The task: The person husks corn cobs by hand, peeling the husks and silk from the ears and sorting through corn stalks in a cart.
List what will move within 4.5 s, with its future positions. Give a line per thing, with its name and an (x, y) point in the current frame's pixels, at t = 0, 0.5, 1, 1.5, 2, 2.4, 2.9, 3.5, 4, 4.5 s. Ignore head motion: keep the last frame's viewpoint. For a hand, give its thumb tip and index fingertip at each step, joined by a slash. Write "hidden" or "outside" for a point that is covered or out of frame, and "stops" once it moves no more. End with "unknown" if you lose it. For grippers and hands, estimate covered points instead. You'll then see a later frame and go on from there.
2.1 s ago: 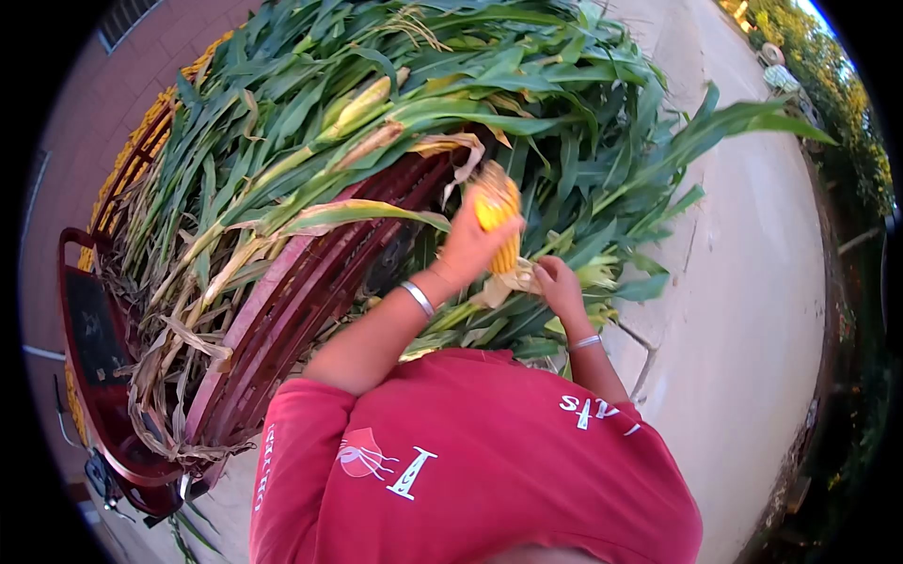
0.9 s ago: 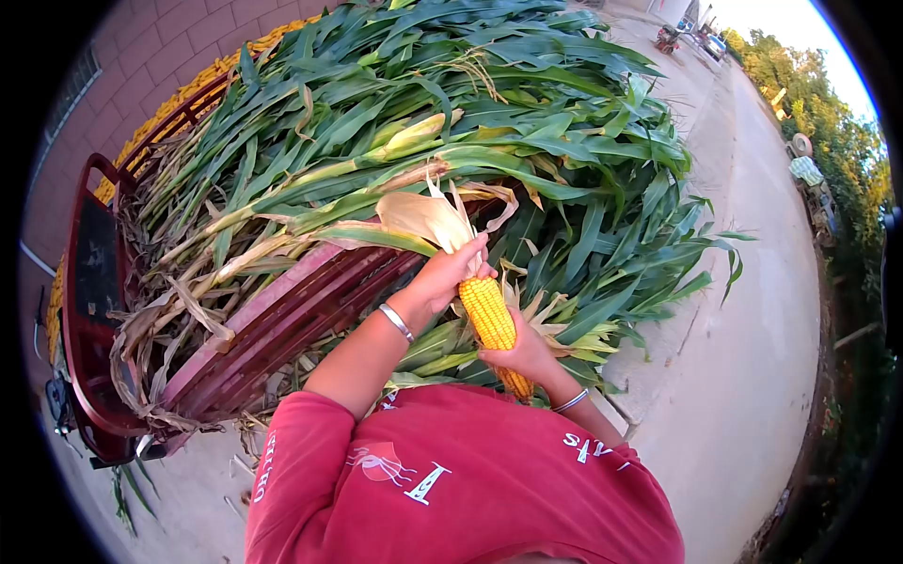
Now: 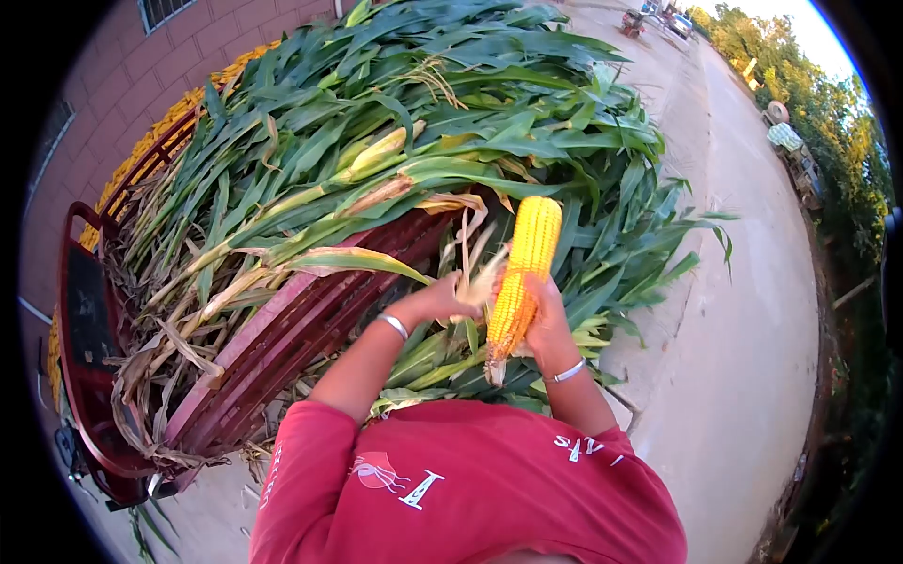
yellow corn cob: (522, 279) (509, 369) hidden hidden hidden hidden hidden hidden hidden hidden
pale corn husk: (476, 278) (456, 316) (437, 355) (437, 355) (437, 355) hidden hidden hidden hidden hidden
leafy green corn stalk: (336, 221) (336, 221) (336, 221) (334, 213) (417, 178) (474, 298) (516, 268) (533, 260) (566, 289) (589, 292)
yellow ear of corn: (378, 195) (378, 195) (378, 195) (378, 191) (456, 173) (501, 198) (548, 228) (583, 231) (620, 235) (593, 236)
left hand: (480, 295)/(472, 270) (496, 377)/(505, 365) (184, 118)/(184, 124) (315, 245)/(304, 230) (378, 215)/(365, 203) (391, 376)/(364, 370) (381, 411)/(368, 408) (572, 243)/(550, 176) (573, 281)/(582, 250) (610, 199)/(610, 174)
right hand: (531, 275)/(512, 265) (549, 372)/(527, 378) (548, 352)/(541, 355) (537, 330)/(527, 334) (558, 237)/(544, 238) (567, 248)/(548, 242) (507, 260)/(513, 251) (456, 299)/(486, 272) (668, 251)/(668, 226) (600, 235)/(618, 217)

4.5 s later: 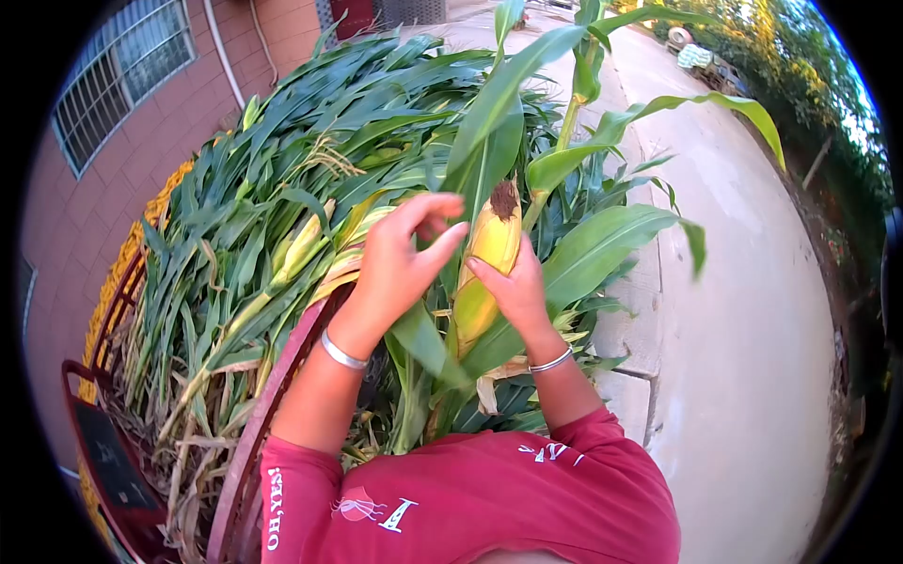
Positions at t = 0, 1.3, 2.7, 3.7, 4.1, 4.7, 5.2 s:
leafy green corn stalk: (487, 317) (455, 329) (458, 321) (461, 296) (472, 294) (469, 332) (473, 329)
yellow ear of corn: (490, 257) (462, 279) (468, 274) (460, 319) (460, 322) (458, 337) (463, 336)
left hand: (457, 231)/(450, 206) (433, 237)/(432, 233) (415, 373)/(430, 374) (482, 264)/(485, 259) (482, 265)/(480, 265) (473, 281)/(472, 279) (449, 276)/(453, 278)
right hand: (474, 262)/(493, 234) (438, 289)/(464, 258) (467, 220)/(477, 208) (470, 290)/(502, 231) (482, 286)/(499, 258) (478, 311)/(486, 291) (504, 329)/(508, 320)

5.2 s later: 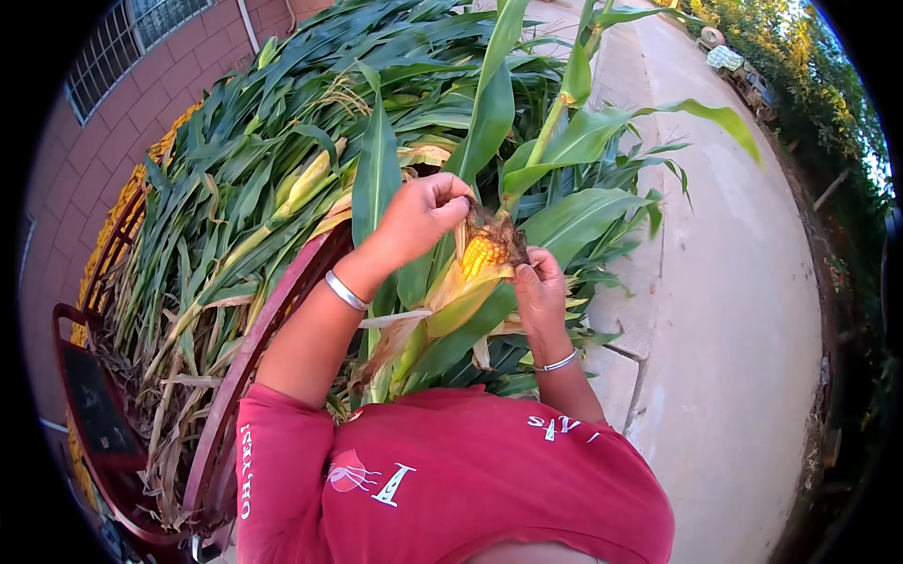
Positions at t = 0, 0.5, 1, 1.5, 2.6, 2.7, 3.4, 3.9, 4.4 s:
leafy green corn stalk: (487, 261) (482, 267) (472, 263) (444, 232) (411, 220) (415, 221) (403, 239) (400, 231) (438, 260)
yellow ear of corn: (470, 275) (450, 272) (443, 265) (424, 228) (369, 194) (372, 193) (355, 191) (411, 188) (408, 216)
left hand: (467, 205)/(470, 208) (464, 213)/(493, 229) (449, 202)/(459, 215) (423, 160)/(436, 171) (393, 164)/(365, 139) (406, 160)/(380, 144) (366, 129)/(350, 131) (445, 174)/(410, 148) (424, 153)/(426, 160)
right hand: (516, 267)/(521, 259) (505, 254)/(504, 248) (493, 300)/(497, 286) (489, 232)/(468, 229) (442, 187)/(436, 208) (439, 186)/(430, 203) (420, 292)/(429, 276) (365, 260)/(387, 223) (404, 286)/(420, 255)

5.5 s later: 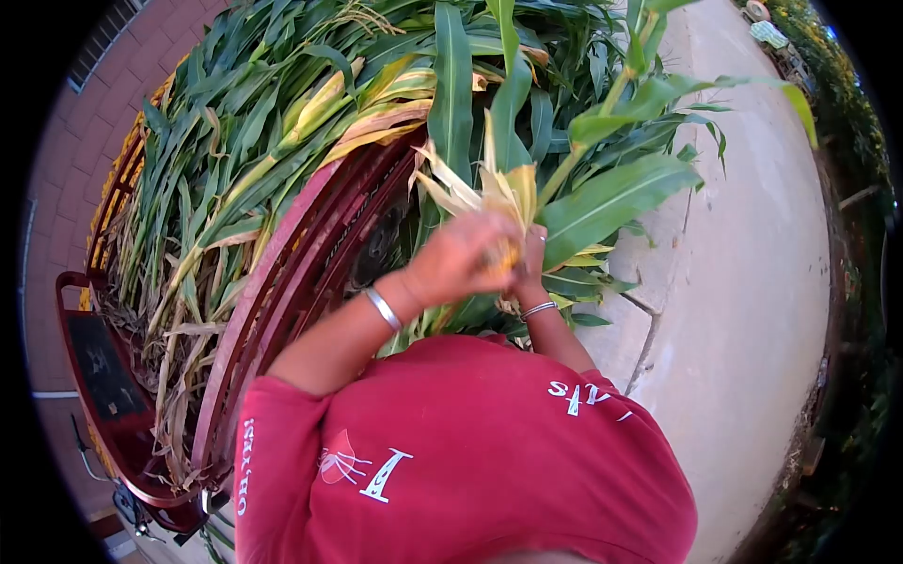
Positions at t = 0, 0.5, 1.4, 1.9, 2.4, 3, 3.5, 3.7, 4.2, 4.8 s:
leafy green corn stalk: (533, 219) (551, 253) stops
yellow ear of corn: (501, 251) (473, 240) (462, 246) (478, 253) (330, 151) hidden hidden hidden hidden hidden
thin pale husk strips: hidden (449, 125) (332, 150) hidden hidden hidden hidden hidden hidden hidden
corn stalk with pale unhusked ear: (306, 123) (306, 123) (306, 123) (306, 123) (306, 123) (302, 126) (308, 103) (332, 69) (413, 222) (425, 280)
left hand: (515, 265)/(513, 228) (494, 259)/(493, 212) (366, 146)/(379, 170) (489, 281)/(467, 238) (292, 170)/(309, 169) (253, 189)/(242, 175) (250, 168)/(241, 161) (260, 143)/(245, 132) (378, 336)/(360, 321) (395, 211)/(384, 198)
right hand: (494, 242)/(510, 222) (509, 235)/(485, 245) (479, 241)/(441, 233) (492, 249)/(473, 247) (553, 306)/(546, 312) (531, 271)/(526, 274) (566, 286)/(565, 292) (536, 190)/(529, 195) (437, 156)/(418, 157) (437, 254)/(434, 232)

